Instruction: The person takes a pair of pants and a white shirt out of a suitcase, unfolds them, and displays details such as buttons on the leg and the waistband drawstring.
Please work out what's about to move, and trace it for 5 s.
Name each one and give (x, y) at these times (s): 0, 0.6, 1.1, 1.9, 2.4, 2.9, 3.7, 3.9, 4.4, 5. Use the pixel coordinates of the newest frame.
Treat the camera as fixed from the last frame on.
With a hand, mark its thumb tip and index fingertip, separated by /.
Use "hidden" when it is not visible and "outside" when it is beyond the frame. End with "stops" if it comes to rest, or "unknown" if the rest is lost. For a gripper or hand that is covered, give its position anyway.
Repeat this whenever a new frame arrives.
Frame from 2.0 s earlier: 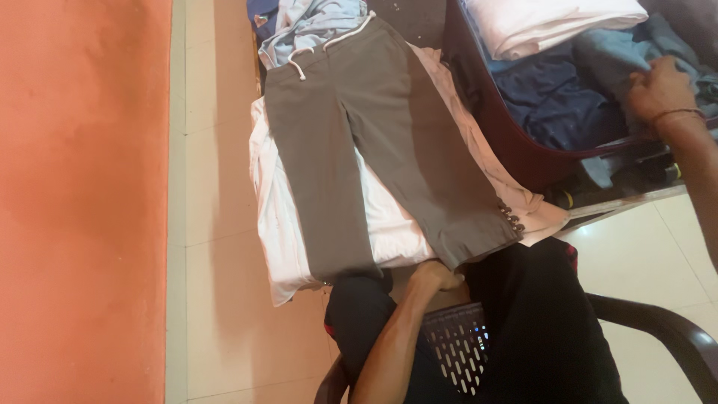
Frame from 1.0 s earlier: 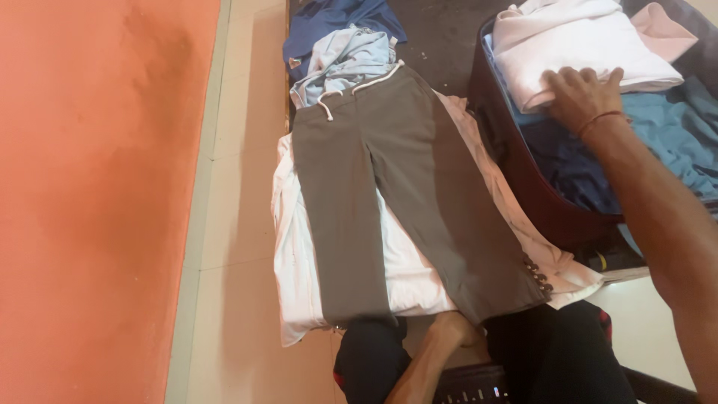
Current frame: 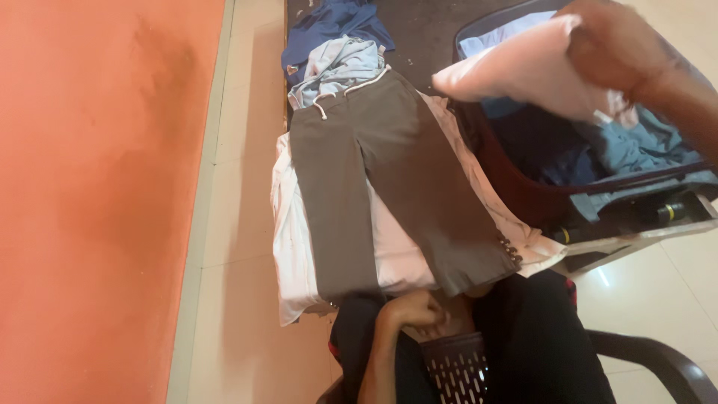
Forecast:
pale pinkish-white button-up shirt: (538, 73) (516, 171) (510, 182) (412, 161) (368, 144) (359, 133) (368, 135) (359, 137) (354, 158) (369, 188)
left hand: (448, 312)/(444, 318) (442, 192)/(464, 186) (450, 188)/(464, 178) (395, 201)/(382, 190) (372, 187)/(368, 186) (379, 183)/(367, 183) (381, 190)/(375, 192) (378, 195)/(371, 197) (343, 231)/(346, 215) (359, 267)/(327, 273)
right hand: (578, 41)/(566, 31) (497, 257)/(479, 226) (563, 148)/(595, 133) (454, 67)/(456, 60) (365, 70)/(360, 66) (362, 79)/(369, 78) (369, 107)/(370, 99) (365, 113)/(365, 105) (379, 190)/(368, 185) (425, 245)/(426, 231)

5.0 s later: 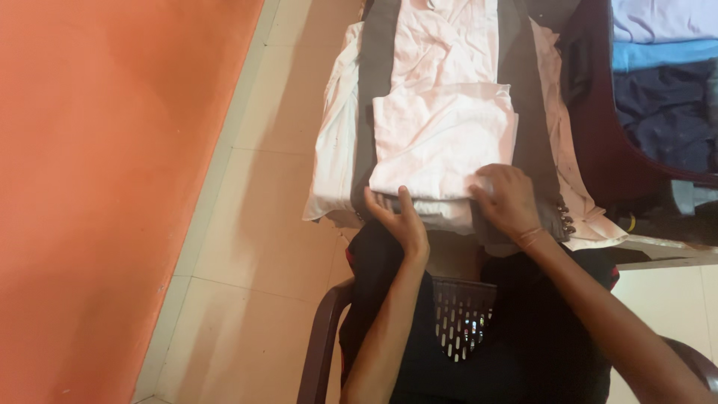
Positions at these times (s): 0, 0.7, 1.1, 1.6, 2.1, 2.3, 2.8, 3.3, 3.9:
pale pinkish-white button-up shirt: (444, 107) (443, 112) (447, 117) (450, 112) (452, 116) (455, 119) (454, 139) (454, 175) (449, 189)
left hand: (401, 188)/(365, 185) (386, 144)/(360, 142) (412, 150)/(387, 133) (421, 155)/(402, 138) (420, 144)/(417, 131) (410, 155)/(412, 148) (396, 231)/(395, 222) (378, 275)/(384, 267) (386, 312)/(387, 284)
right hand: (474, 189)/(480, 175) (496, 173)/(513, 156) (495, 172)/(516, 153) (497, 172)/(515, 153) (503, 172)/(515, 154) (507, 182)/(519, 160) (500, 228)/(500, 216) (523, 283)/(531, 291) (530, 294)/(512, 294)

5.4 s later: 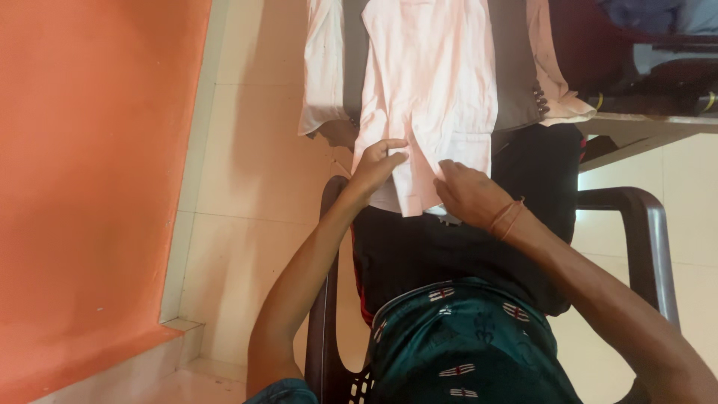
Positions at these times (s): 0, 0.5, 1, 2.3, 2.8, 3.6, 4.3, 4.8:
left hand: (406, 155)/(408, 144) (423, 120)/(419, 130) (431, 131)/(432, 133) (434, 130)/(420, 137) stops
right hand: (440, 188)/(445, 180) (439, 200)/(445, 173) (435, 132)/(445, 122) (446, 130)/(443, 132) stops

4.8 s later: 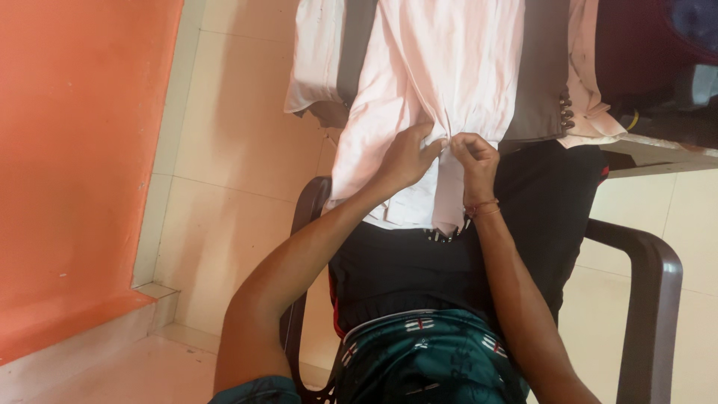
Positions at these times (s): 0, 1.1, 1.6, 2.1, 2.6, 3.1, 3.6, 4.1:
pale pinkish-white button-up shirt: (440, 76) (438, 64) (439, 56) (438, 30) (424, 11) (431, 33) (414, 2) (415, 3)
left hand: (446, 140)/(428, 143) (430, 125)/(432, 129) (413, 97)/(422, 106) (385, 78)/(389, 80) outside outside (338, 88)/(334, 89) (400, 174)/(389, 154)
right hand: (455, 140)/(451, 141) (460, 161)/(459, 143) (437, 165)/(457, 142) (382, 146)/(367, 109) (409, 101)/(404, 85) (406, 109)/(403, 93) (399, 97)/(399, 83) outside

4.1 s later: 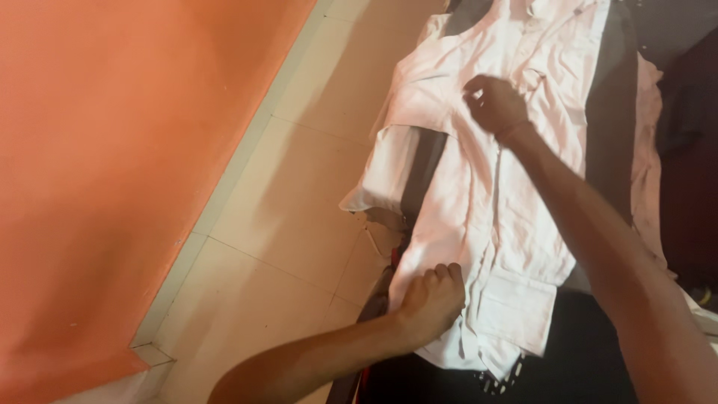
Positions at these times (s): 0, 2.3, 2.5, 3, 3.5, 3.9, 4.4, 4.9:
pale pinkish-white button-up shirt: (499, 157) (479, 147) (479, 150) (496, 185) (513, 244) (498, 223) (509, 217) (515, 232)
left hand: (455, 309)/(448, 286) (359, 272)/(358, 255) (353, 274)/(353, 250) (336, 277)/(348, 253) (474, 312)/(467, 285) (511, 350)/(495, 302) (532, 337)/(513, 343) (547, 334)/(531, 344)
right hand: (466, 98)/(468, 92) (438, 36)/(436, 26) (443, 74)/(442, 61) (464, 311)/(461, 294) (543, 376)/(565, 358) (545, 363)/(571, 351) (565, 370)/(590, 343) outside/(615, 376)

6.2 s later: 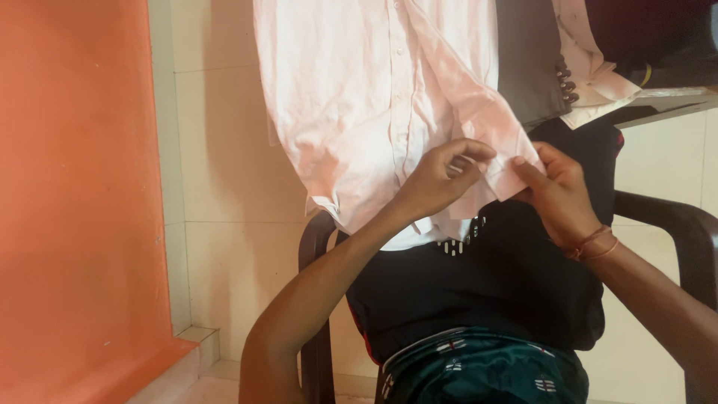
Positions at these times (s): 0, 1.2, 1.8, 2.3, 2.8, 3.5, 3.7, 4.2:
pale pinkish-white button-up shirt: (387, 99) (379, 78) (379, 77) (386, 78) (375, 76) (379, 81) (377, 81) (374, 86)
left hand: (481, 168)/(489, 156) (449, 130)/(471, 136) (450, 138)/(474, 140) (456, 146)/(446, 134) (455, 141)/(467, 146) (481, 154)/(481, 158) (482, 160)/(443, 128) (475, 157)/(475, 142)
right hand: (516, 159)/(507, 154) (505, 167)/(511, 142) (500, 175)/(500, 153) (515, 185)/(540, 111) (483, 226)/(465, 198) (505, 169)/(505, 149) (504, 171)/(502, 149) (496, 173)/(497, 151)

